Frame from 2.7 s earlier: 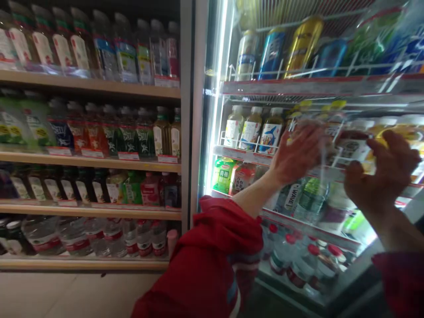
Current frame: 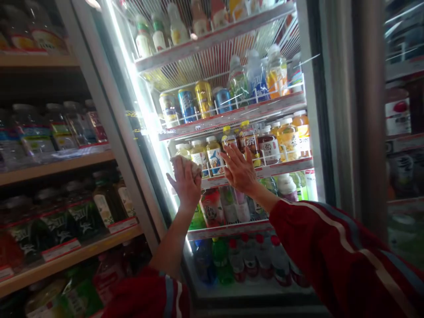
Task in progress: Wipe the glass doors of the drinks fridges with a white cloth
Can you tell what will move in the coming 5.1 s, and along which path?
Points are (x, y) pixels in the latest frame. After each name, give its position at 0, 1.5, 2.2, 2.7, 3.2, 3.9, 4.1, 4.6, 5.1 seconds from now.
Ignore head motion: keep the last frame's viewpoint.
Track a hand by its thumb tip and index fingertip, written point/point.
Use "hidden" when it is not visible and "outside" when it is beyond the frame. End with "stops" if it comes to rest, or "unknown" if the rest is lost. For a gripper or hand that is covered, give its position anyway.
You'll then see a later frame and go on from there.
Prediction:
white cloth: (188, 170) (210, 171) (201, 170) (208, 172) (220, 167) (248, 158) (247, 160) (261, 159) (277, 156)
left hand: (199, 173)/(191, 161) (224, 180)/(217, 165) (213, 176)/(206, 160) (217, 186)/(197, 162) (212, 188)/(193, 166) (222, 177)/(211, 161) (228, 175)/(219, 158) stops
right hand: (225, 168)/(217, 152) (225, 166)/(219, 155) (226, 169)/(219, 155) (210, 178)/(204, 166) (218, 173)/(211, 162) (243, 167)/(238, 154) (244, 168)/(237, 157) (252, 170)/(250, 154) (272, 163)/(273, 145)

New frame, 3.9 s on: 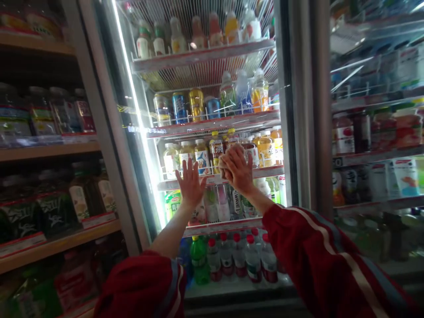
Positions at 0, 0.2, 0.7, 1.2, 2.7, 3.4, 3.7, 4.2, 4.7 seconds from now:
white cloth: (231, 161) (230, 163) (241, 163) (255, 161) (240, 154) (201, 169) (199, 166) (178, 177) (173, 209)
left hand: (206, 176)/(198, 161) (212, 174)/(205, 159) (213, 174)/(205, 158) (212, 173)/(205, 157) (202, 177)/(197, 162) (184, 185)/(176, 169) (174, 188)/(165, 174) (163, 195)/(154, 181) (162, 220)/(156, 204)
right hand: (226, 168)/(222, 157) (226, 170)/(221, 160) (233, 172)/(232, 157) (251, 167)/(252, 152) (233, 159)/(232, 144) (200, 177)/(193, 166) (196, 176)/(188, 163) (177, 184)/(167, 175) (173, 219)/(162, 212)

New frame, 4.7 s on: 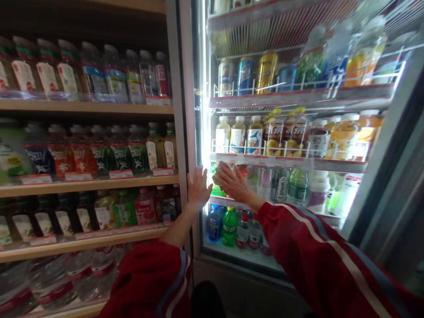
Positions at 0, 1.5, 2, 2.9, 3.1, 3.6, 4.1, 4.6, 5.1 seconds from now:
white cloth: (222, 177) (236, 191) (262, 192) (306, 193) (315, 202) (356, 202) (359, 188) (329, 172) (284, 169)
left hand: (211, 183)/(207, 169) (225, 206)/(222, 189) (248, 211)/(247, 193) (278, 218)/(281, 199) (289, 221)/(293, 202) (310, 220)/(320, 201) (296, 204)/(303, 185) (268, 190)/(271, 171) (243, 191)/(242, 174)
right hand: (221, 185)/(213, 176) (236, 199)/(229, 191) (261, 203)/(253, 193) (298, 201)/(294, 188) (308, 211)/(305, 197) (344, 205)/(350, 189) (345, 190)/(359, 173) (319, 177)/(320, 162) (277, 178)/(273, 165)

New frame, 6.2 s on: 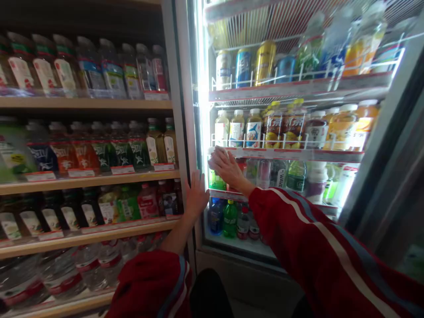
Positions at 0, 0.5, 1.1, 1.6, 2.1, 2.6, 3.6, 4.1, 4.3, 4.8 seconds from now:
white cloth: (217, 160) (204, 150) (224, 130) (247, 122) (271, 123) (302, 122) (362, 129) (320, 127) (316, 125) (279, 128)
left hand: (206, 189)/(204, 174) (200, 180)/(198, 163) (207, 165)/(204, 149) (224, 154)/(221, 136) (242, 151)/(241, 132) unknown
right hand: (216, 169)/(209, 163) (202, 160)/(195, 154) (223, 138)/(215, 131) (242, 133)/(236, 122) (262, 135)/(257, 122) (291, 133)/(289, 119) (348, 133)/(352, 116) (320, 135)/(336, 110) (326, 134)/(345, 107) (296, 142)/(303, 123)

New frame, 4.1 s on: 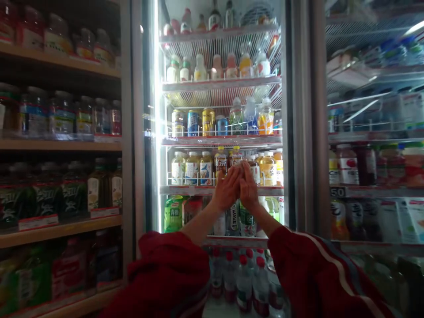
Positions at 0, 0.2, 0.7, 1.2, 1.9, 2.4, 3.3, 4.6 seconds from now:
white cloth: (242, 171) (240, 170) (218, 171) (195, 172) (191, 176) (186, 178) (174, 175) (215, 177)
left hand: (240, 186)/(242, 172) (243, 182)/(246, 169) (222, 180)/(222, 169) (202, 179)/(200, 164) (197, 184)/(195, 170) (190, 184)/(188, 171) (179, 180)/(175, 167) (220, 185)/(218, 167)
right hand: (242, 179)/(246, 161) (245, 178)/(249, 160) (231, 183)/(230, 168) (229, 184)/(228, 170) (229, 184)/(227, 170) (212, 186)/(207, 173) (215, 184)/(211, 170) (223, 187)/(216, 174)

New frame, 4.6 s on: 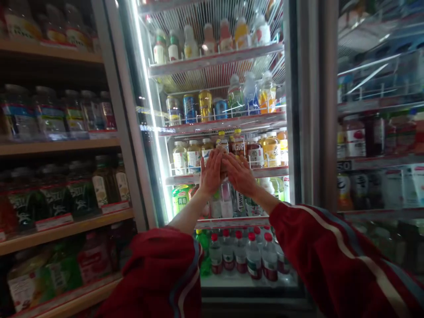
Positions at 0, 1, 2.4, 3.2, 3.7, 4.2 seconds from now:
white cloth: (219, 163) (232, 165) (277, 161) (260, 158) (265, 155) (258, 169)
right hand: (229, 172)/(221, 160) (233, 174)/(226, 163) (272, 166)/(277, 152) (258, 163)/(252, 154) (269, 159)/(265, 147) (252, 181)/(246, 169)

